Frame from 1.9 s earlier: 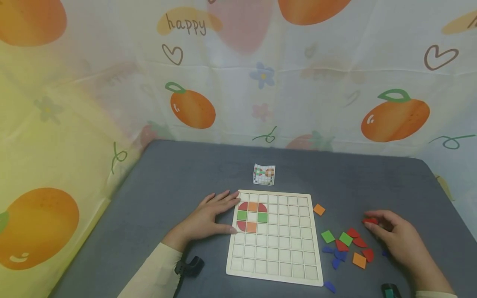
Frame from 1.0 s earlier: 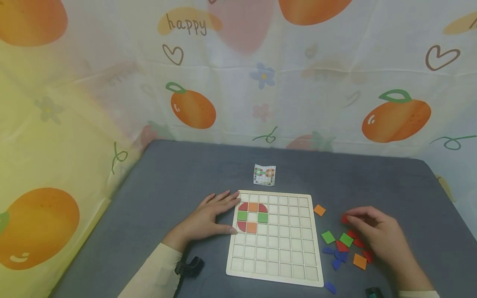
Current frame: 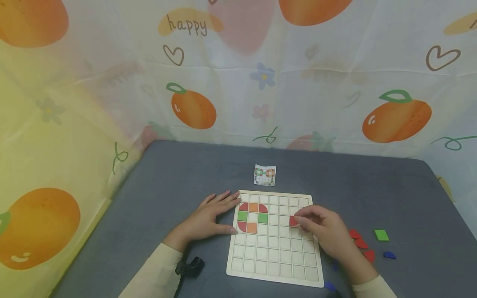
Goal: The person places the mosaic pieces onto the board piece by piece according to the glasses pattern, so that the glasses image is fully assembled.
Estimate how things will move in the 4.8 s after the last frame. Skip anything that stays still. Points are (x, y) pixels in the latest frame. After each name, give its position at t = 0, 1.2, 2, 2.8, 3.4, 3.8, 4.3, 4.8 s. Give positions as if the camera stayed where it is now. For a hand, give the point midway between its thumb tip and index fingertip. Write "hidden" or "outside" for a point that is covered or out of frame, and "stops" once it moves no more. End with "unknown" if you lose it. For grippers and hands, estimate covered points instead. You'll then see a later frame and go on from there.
red quarter-circle tile: (294, 221) (263, 228) stops
right hand: (290, 218) (258, 225) (259, 218) (298, 192) (332, 189) (346, 191) (346, 198) (315, 209)

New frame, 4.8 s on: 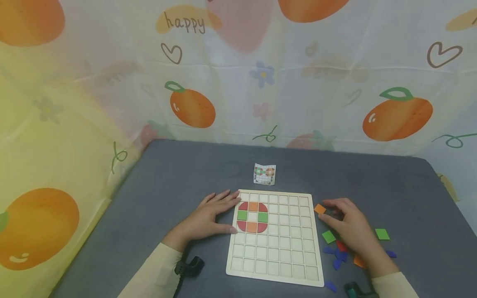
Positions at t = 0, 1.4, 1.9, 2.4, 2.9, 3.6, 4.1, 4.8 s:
orange square tile: (320, 209) (309, 211) (286, 209) (277, 218) (274, 218) stops
right hand: (314, 208) (306, 205) (283, 206) (273, 214) (269, 215) (270, 211) (269, 209) (284, 200)

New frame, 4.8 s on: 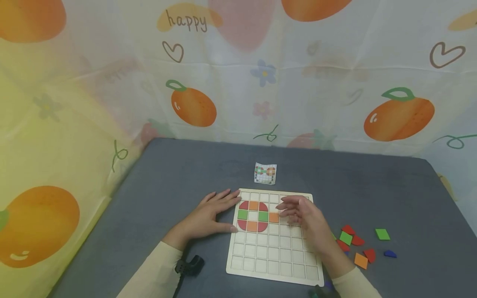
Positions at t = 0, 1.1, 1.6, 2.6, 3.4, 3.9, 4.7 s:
green square tile: (382, 234) (382, 234) (382, 234) (383, 231) (372, 220) (352, 219) (318, 222)
right hand: (285, 199) (362, 202) (388, 205) (370, 225) (364, 217) (345, 217) (313, 218)

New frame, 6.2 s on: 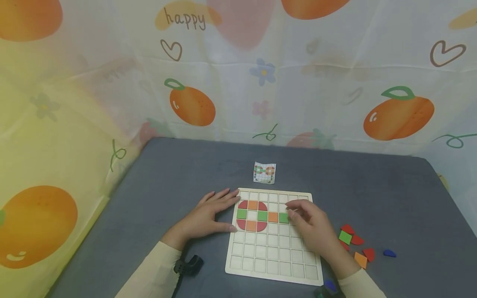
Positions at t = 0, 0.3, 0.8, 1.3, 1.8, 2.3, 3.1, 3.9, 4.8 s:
green square tile: (328, 236) (328, 236) (328, 236) (328, 236) (328, 236) (328, 234) (329, 216) (297, 208) (294, 209)
right hand: (281, 209) (286, 206) (312, 204) (339, 204) (324, 218) (318, 232) (319, 213) (295, 204) (293, 200)

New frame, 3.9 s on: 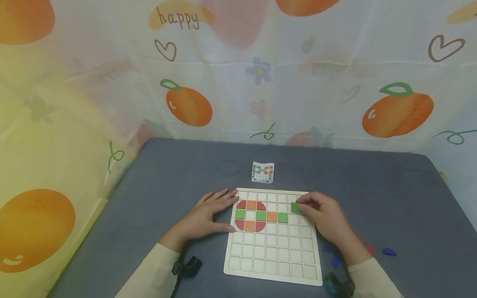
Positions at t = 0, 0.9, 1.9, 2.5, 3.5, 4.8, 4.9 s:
green square tile: (343, 237) (343, 237) (343, 237) (343, 237) (342, 235) (312, 217) (309, 217)
right hand: (293, 203) (291, 200) (338, 199) (350, 213) (333, 233) (308, 213) (306, 213)

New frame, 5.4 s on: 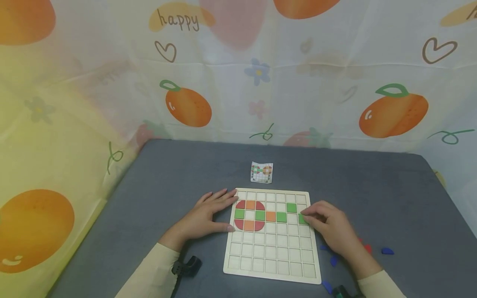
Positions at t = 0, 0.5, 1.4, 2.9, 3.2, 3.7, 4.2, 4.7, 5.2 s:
orange square tile: (358, 258) (358, 258) (358, 258) (359, 250) (359, 248) (358, 245) (354, 232) (332, 225) (301, 221)
right hand: (298, 216) (299, 213) (356, 200) (351, 243) (352, 248) (349, 245) (346, 229) (325, 223) (296, 218)

